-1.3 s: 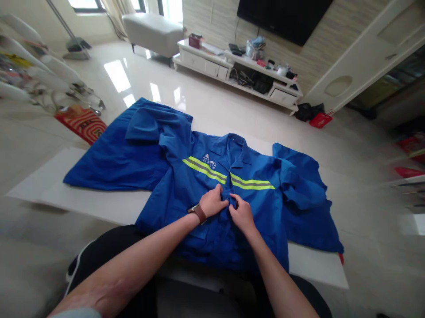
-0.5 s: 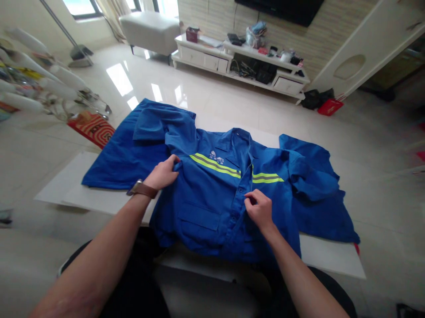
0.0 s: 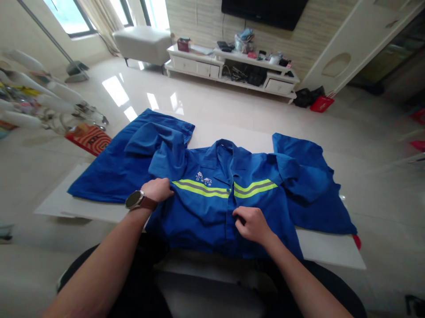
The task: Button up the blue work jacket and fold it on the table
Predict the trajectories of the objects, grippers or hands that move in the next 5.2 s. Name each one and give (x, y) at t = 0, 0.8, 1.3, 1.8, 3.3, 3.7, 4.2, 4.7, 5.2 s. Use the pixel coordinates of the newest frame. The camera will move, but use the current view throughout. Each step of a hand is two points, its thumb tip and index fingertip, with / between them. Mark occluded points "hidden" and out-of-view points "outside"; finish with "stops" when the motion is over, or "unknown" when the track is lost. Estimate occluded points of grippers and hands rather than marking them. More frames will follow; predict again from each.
blue work jacket with reflective stripes: (227, 210) (226, 200) (227, 203) (227, 202) (229, 202) (228, 203) (227, 205) (229, 203) (229, 202)
left hand: (173, 194)/(168, 196) (222, 195)/(226, 192) (224, 193)/(227, 193) (226, 193)/(228, 193) (229, 191)/(230, 192) (227, 191)/(228, 192) (227, 193)/(228, 190) (227, 193)/(228, 191) (227, 189)/(230, 190)
right hand: (238, 218)/(232, 218) (236, 199)/(229, 192) (234, 196)/(230, 192) (235, 196)/(230, 192) (234, 196)/(230, 192) (233, 196)/(229, 193) (232, 197)/(228, 194) (233, 197)/(228, 194) (232, 195)/(229, 189)

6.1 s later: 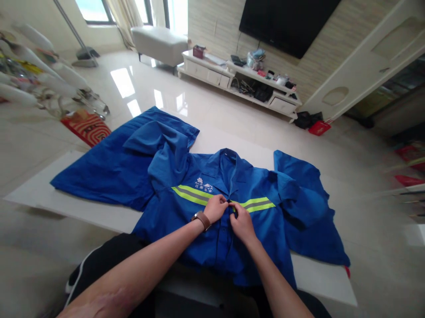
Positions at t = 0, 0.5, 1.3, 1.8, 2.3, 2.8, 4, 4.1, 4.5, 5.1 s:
right hand: (234, 215)/(227, 205) (233, 215)/(227, 205) (233, 211)/(229, 202) (236, 209)/(235, 199) (234, 204)/(234, 202) (240, 207)/(233, 201) (233, 212)/(226, 205) (233, 212)/(226, 205) (230, 210)/(226, 206) (228, 211)/(225, 206)

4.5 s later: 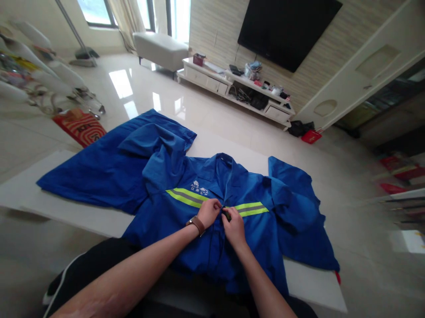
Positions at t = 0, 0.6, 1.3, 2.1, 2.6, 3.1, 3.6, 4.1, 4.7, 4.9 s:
left hand: (216, 209)/(222, 208) (215, 207)/(221, 207) (218, 207)/(223, 206) (222, 206)/(222, 206) (221, 208)/(222, 208) (223, 204)/(223, 207) (225, 205)/(220, 204) (225, 206)/(219, 203) (229, 205)/(222, 202) (229, 208)/(223, 205)
right hand: (224, 214)/(220, 210) (222, 215)/(219, 210) (227, 212)/(222, 207) (227, 215)/(221, 208) (225, 215)/(221, 209) (224, 215)/(223, 205) (225, 216)/(222, 204) (226, 216)/(224, 204) (229, 215)/(226, 202) (229, 210)/(227, 207)

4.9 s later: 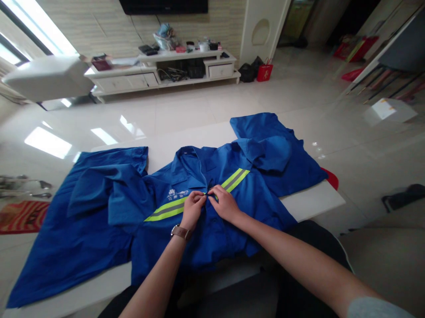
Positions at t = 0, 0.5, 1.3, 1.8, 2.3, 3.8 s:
left hand: (208, 196)/(203, 196) (211, 197)/(208, 207) (209, 194)/(208, 201) (208, 194)/(207, 200) (205, 195)/(205, 199) (207, 199)/(200, 204)
right hand: (210, 197)/(207, 195) (212, 196)/(211, 197) (211, 197)/(206, 194) (212, 197)/(206, 193) (210, 198)/(204, 193) (201, 223)/(199, 226)

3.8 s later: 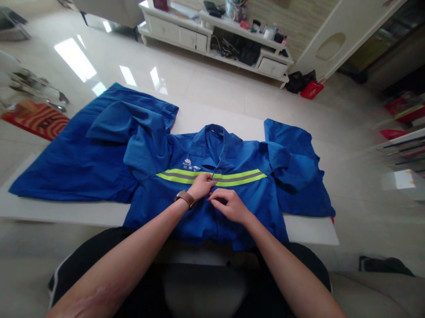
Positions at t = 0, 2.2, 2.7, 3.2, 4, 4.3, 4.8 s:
right hand: (212, 201)/(208, 203) (342, 190)/(333, 188) (348, 166)/(343, 164) (239, 211)/(229, 196) (262, 167)/(262, 159) (258, 165)/(257, 160) (303, 240)/(298, 231)

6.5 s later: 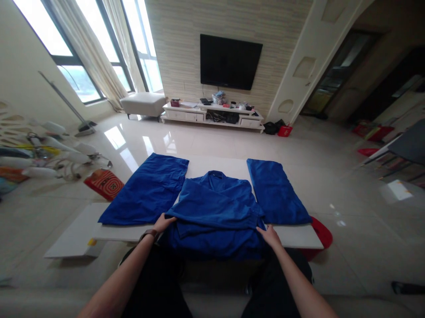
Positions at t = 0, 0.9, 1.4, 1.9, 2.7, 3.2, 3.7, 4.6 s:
blue work jacket with reflective stripes: (214, 217) (216, 203) (216, 201) (216, 201) (218, 230) (217, 197) (217, 202) (256, 190)
left hand: (174, 219)/(169, 214) (189, 171)/(188, 168) unknown

